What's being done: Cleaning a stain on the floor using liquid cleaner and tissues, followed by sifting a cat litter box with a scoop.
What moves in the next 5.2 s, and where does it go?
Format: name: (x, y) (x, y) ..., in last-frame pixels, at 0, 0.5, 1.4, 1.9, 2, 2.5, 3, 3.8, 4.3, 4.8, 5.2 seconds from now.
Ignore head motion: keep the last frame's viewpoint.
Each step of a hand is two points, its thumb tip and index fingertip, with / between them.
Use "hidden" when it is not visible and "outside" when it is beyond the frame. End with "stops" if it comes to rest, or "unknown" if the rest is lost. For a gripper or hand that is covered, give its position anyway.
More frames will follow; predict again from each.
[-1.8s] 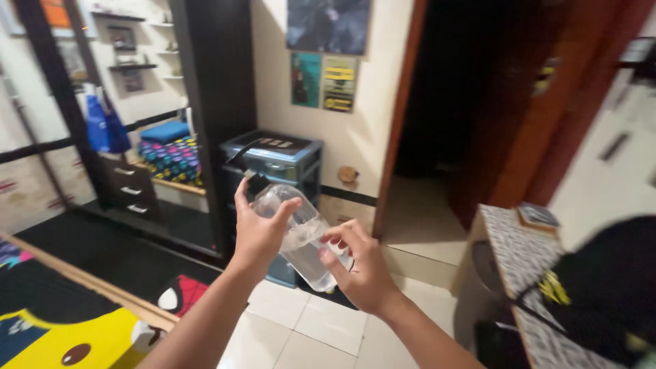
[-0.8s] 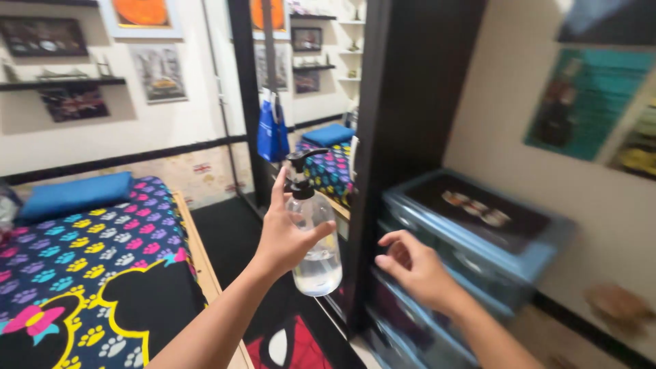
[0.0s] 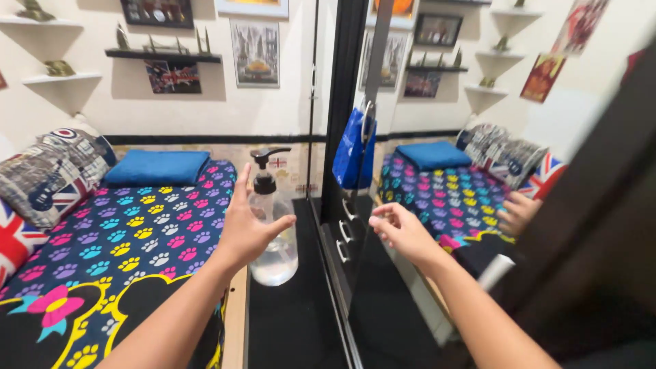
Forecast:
clear pump bottle with black pump: (271, 231) (307, 214) (374, 228) (385, 221) (386, 221) (394, 220) (394, 222) (382, 223) (323, 225) (136, 293) outside
white tissue sheets: hidden hidden hidden (436, 301) (448, 297) (455, 260) (464, 299) (452, 289) (365, 254) (226, 242) outside
left hand: (292, 221)/(245, 163) (323, 211)/(292, 173) (385, 234)/(370, 207) (395, 227)/(381, 201) (396, 227)/(381, 201) (405, 226)/(391, 200) (404, 227)/(391, 201) (391, 228)/(378, 203) (333, 228)/(315, 203) (157, 291)/(124, 269) outside
right hand: (373, 222)/(374, 216) (379, 220)/(380, 221) (442, 252)/(452, 247) (457, 286)/(465, 296) (463, 278)/(479, 283) (479, 241)/(484, 240) (461, 299)/(465, 300) (457, 282)/(469, 279) (365, 245)/(364, 238) (223, 228)/(219, 226) outside

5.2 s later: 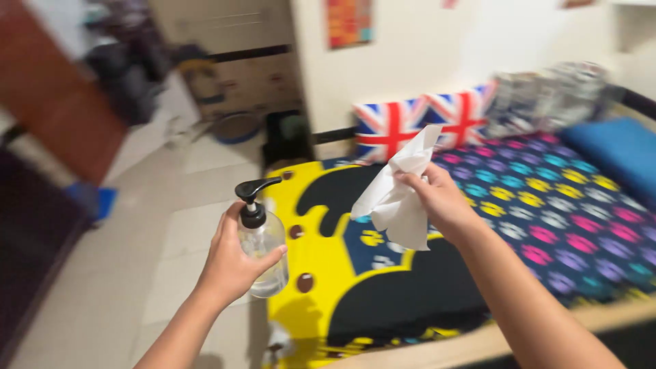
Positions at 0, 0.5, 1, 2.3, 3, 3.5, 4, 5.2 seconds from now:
clear pump bottle with black pump: (261, 248) (11, 340) (14, 329) (160, 257) (209, 281) (222, 289) (216, 293) (212, 259)
white tissue sheets: (400, 193) (206, 203) (160, 212) (219, 231) (265, 286) (279, 284) (269, 284) (239, 260)
left hand: (282, 248)/(242, 200) (37, 317)/outside (37, 309)/outside (176, 256)/(178, 221) (213, 287)/(224, 260) (225, 296)/(237, 269) (229, 301)/(242, 274) (220, 266)/(212, 239)
right hand: (401, 176)/(394, 169) (210, 191)/(210, 191) (175, 201)/(175, 202) (263, 250)/(266, 249) (300, 303)/(305, 312) (312, 317)/(328, 315) (305, 315)/(310, 320) (282, 274)/(284, 273)

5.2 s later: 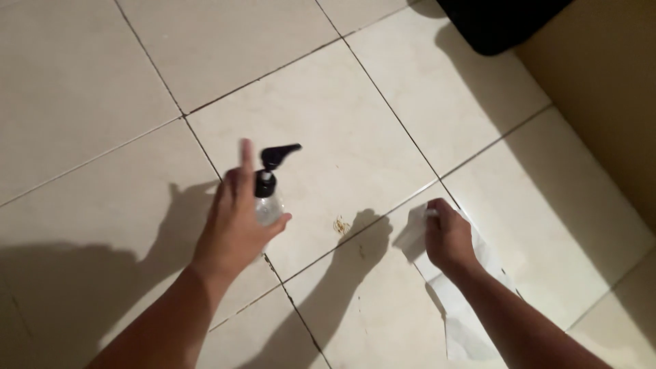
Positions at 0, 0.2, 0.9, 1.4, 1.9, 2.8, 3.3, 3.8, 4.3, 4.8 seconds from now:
clear pump bottle with black pump: (265, 207) (229, 200) (219, 185) (222, 188) (226, 191) (226, 191) (224, 192) (225, 188) stops
small crumpled white tissue: (416, 228) (392, 204) (329, 171) (338, 172) (324, 233) (325, 209) (324, 215) (328, 220) (324, 222) (330, 223)
left hand: (289, 218)/(242, 139) (258, 202)/(206, 158) (244, 190)/(202, 154) (245, 194)/(204, 160) (248, 196)/(209, 159) (249, 194)/(208, 158) stops
right hand: (433, 217)/(426, 209) (402, 182)/(392, 184) (326, 174)/(322, 170) (338, 168)/(338, 163) (325, 242)/(324, 235) (330, 216)/(326, 211) (328, 229)/(324, 227) (329, 229)/(319, 222) (329, 224)/(323, 223) (325, 233)/(326, 231)

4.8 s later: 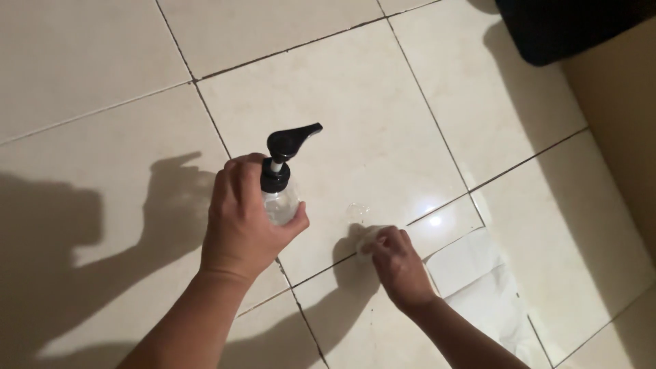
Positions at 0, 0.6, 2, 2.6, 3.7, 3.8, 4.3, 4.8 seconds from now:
small crumpled white tissue: (369, 241) (363, 219) (360, 218) (367, 211) (372, 176) (359, 178) (355, 203) (365, 229)
right hand: (363, 252)/(363, 249) (361, 228)/(360, 227) (366, 229)/(359, 221) (365, 221)/(363, 217) (369, 180)/(370, 187) (364, 179)/(363, 180) (358, 218)/(353, 214) (369, 240)/(357, 225)

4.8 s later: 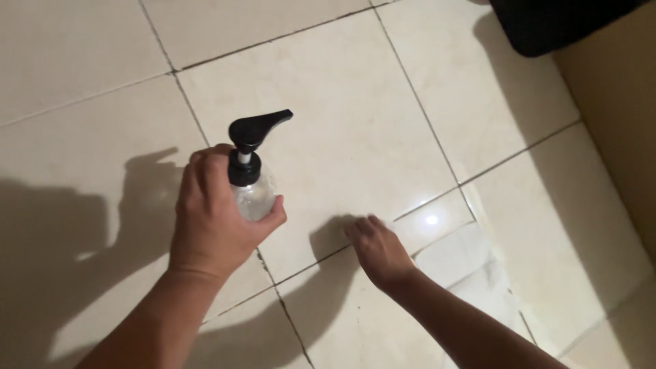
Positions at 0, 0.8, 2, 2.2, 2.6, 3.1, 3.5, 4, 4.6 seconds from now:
small crumpled white tissue: (352, 225) (354, 220) (354, 153) (360, 159) (352, 154) (356, 163) (354, 156) (363, 162) (354, 175)
left hand: (278, 197)/(234, 151) (280, 202)/(237, 156) (276, 194)/(229, 143) (274, 190)/(229, 143) (270, 189)/(226, 143) (267, 185)/(223, 142) (273, 188)/(224, 140) (271, 194)/(217, 141) (274, 191)/(231, 142)
right hand: (356, 237)/(344, 221) (352, 219)/(347, 211) (353, 155)/(353, 155) (364, 165)/(360, 165) (357, 160)/(350, 156) (360, 169)/(354, 164) (356, 164)/(351, 157) (369, 169)/(359, 171) (351, 182)/(349, 178)

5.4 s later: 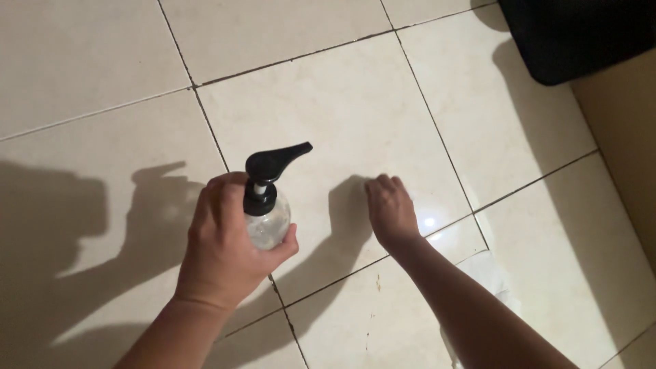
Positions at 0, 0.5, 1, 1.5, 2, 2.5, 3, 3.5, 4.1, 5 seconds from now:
clear pump bottle with black pump: (265, 220) (272, 221) (273, 217) (276, 217) (279, 218) (282, 217) (278, 217) (281, 218) (284, 217) (283, 225)
small crumpled white tissue: (370, 186) (368, 181) (376, 213) (370, 252) (372, 246) (363, 248) (361, 231) (373, 292) (405, 304) (384, 285)
left hand: (289, 226)/(251, 179) (292, 228)/(263, 176) (296, 222)/(261, 180) (298, 223)/(266, 177) (300, 225)/(269, 176) (303, 223)/(273, 176) (301, 224)/(269, 175) (301, 222)/(274, 177) (306, 226)/(271, 177) (307, 230)/(271, 190)
right hand: (371, 189)/(368, 187) (368, 184)/(366, 184) (373, 219)/(372, 220) (363, 255)/(358, 248) (367, 258)/(360, 245) (364, 255)/(357, 246) (363, 239)/(357, 230) (372, 304)/(369, 296) (379, 312)/(374, 297) (383, 291)/(376, 287)

